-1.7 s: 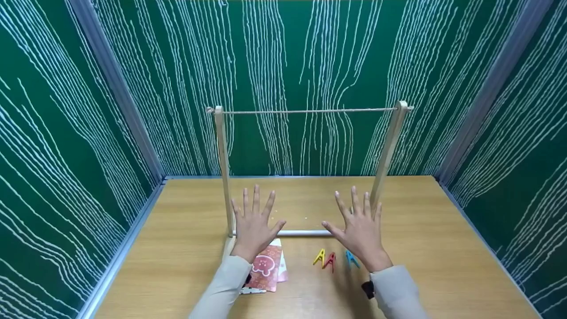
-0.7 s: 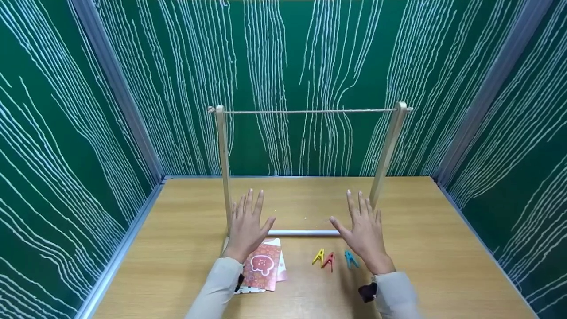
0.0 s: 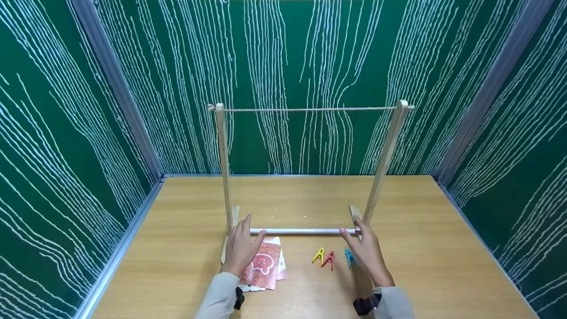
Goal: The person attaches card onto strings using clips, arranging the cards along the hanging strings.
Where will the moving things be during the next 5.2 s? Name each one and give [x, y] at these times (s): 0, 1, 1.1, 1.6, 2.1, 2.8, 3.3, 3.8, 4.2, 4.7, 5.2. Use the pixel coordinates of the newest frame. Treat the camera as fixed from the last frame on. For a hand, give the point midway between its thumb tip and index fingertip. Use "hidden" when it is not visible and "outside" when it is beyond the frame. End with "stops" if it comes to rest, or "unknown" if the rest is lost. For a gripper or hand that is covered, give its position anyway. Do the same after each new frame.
red bear card: [263, 266] [265, 265] [265, 265] [266, 265] [266, 265] [267, 264] [268, 254] [280, 236] [294, 220] [312, 201] [326, 181]
blue clothespin: [349, 257] [350, 255] [351, 256] [351, 257] [350, 257] [350, 256] [352, 250] [354, 231] [356, 216] [361, 195] [366, 169]
left hand: [269, 220] [267, 249] [267, 252] [267, 255] [268, 256] [270, 254] [267, 237] [279, 220] [294, 208] [308, 191] [321, 171]
right hand: [360, 220] [364, 250] [362, 252] [362, 259] [362, 260] [366, 254] [367, 242] [370, 225] [373, 206] [378, 188] [384, 163]

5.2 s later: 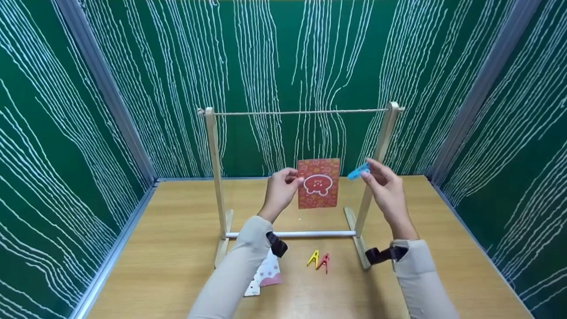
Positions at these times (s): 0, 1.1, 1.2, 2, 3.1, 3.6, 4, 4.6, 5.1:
red bear card: [318, 183] [338, 146] [340, 144] [346, 139] [346, 141] [345, 142] [345, 137] stops
blue clothespin: [358, 171] [368, 123] [369, 120] [370, 108] [361, 115] [360, 117] [360, 111] [362, 107] [362, 107]
left hand: [314, 174] [333, 136] [335, 134] [341, 129] [343, 132] [342, 133] [341, 128] [325, 134] [302, 155]
right hand: [376, 164] [388, 116] [388, 114] [389, 100] [377, 104] [376, 107] [377, 104] [381, 110] [375, 137]

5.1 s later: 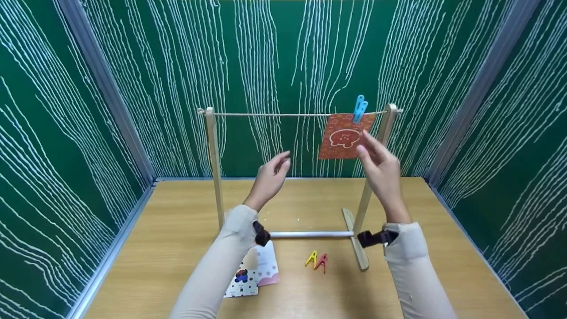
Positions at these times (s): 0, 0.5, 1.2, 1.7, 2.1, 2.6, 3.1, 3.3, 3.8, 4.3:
panda card with dots: [244, 276] [244, 276] [244, 276] [244, 276] [244, 276] [231, 266] [235, 264] [233, 261] [233, 259] [238, 259]
left hand: [301, 156] [279, 187] [262, 218] [255, 237] [251, 243] [249, 250] [249, 254] stops
right hand: [372, 139] [363, 176] [352, 212] [344, 240] [340, 252] [332, 258] [329, 258] [330, 258] [331, 261] [332, 263]

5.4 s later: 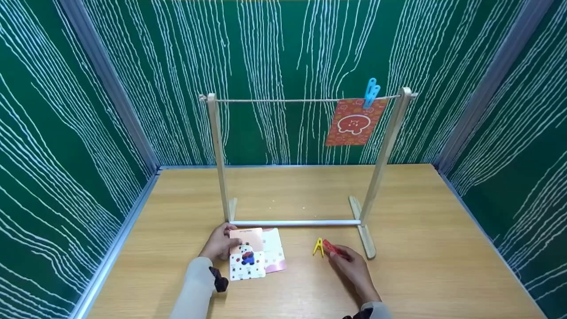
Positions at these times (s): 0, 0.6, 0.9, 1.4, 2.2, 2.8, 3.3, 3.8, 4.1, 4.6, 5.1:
panda card with dots: [247, 253] [250, 246] [262, 237] [272, 218] [288, 180] [295, 160] [301, 144] [306, 134] [307, 130] stops
red clothespin: [331, 247] [330, 252] [334, 244] [336, 226] [335, 184] [330, 158] [334, 134] [336, 116] [335, 108] [335, 97] [331, 94]
left hand: [250, 234] [251, 224] [260, 217] [268, 199] [284, 161] [291, 141] [298, 125] [301, 114] [301, 110] stops
right hand: [343, 247] [345, 244] [348, 235] [349, 216] [350, 176] [345, 150] [349, 125] [353, 109] [352, 101] [352, 89] [345, 86]

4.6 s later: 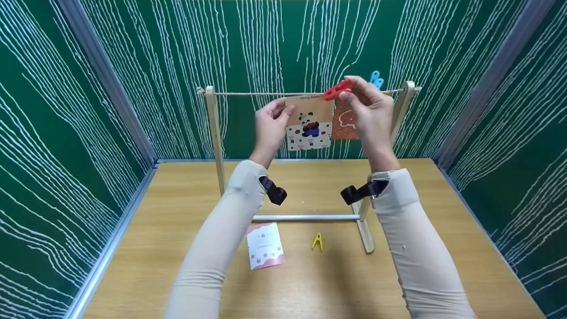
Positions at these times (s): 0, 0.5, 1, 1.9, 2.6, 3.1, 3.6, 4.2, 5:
red clothespin: [337, 90] [332, 87] [327, 89] [322, 97] [323, 90] stops
left hand: [304, 101] [305, 100] [307, 100] [306, 105] [294, 112] [281, 141] [276, 186] [270, 213] [262, 227]
right hand: [354, 83] [347, 79] [342, 80] [335, 87] [340, 89] [347, 117] [346, 155] [345, 187] [337, 229]

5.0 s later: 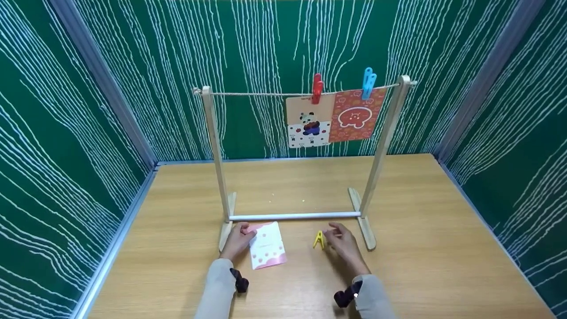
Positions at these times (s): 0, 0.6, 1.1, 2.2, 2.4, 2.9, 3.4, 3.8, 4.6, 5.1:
pink and white card: [267, 245] [267, 245] [268, 246] [269, 249] [269, 249] [268, 248] [267, 247] [264, 247] [257, 238] [256, 213]
yellow clothespin: [319, 239] [320, 237] [319, 238] [318, 237] [318, 237] [320, 237] [319, 238] [317, 236] [310, 226] [307, 214]
left hand: [263, 227] [267, 233] [267, 234] [267, 237] [266, 237] [266, 236] [265, 234] [264, 231] [257, 220] [255, 195]
right hand: [338, 226] [330, 240] [330, 240] [331, 240] [331, 240] [333, 240] [332, 240] [332, 237] [326, 222] [321, 205]

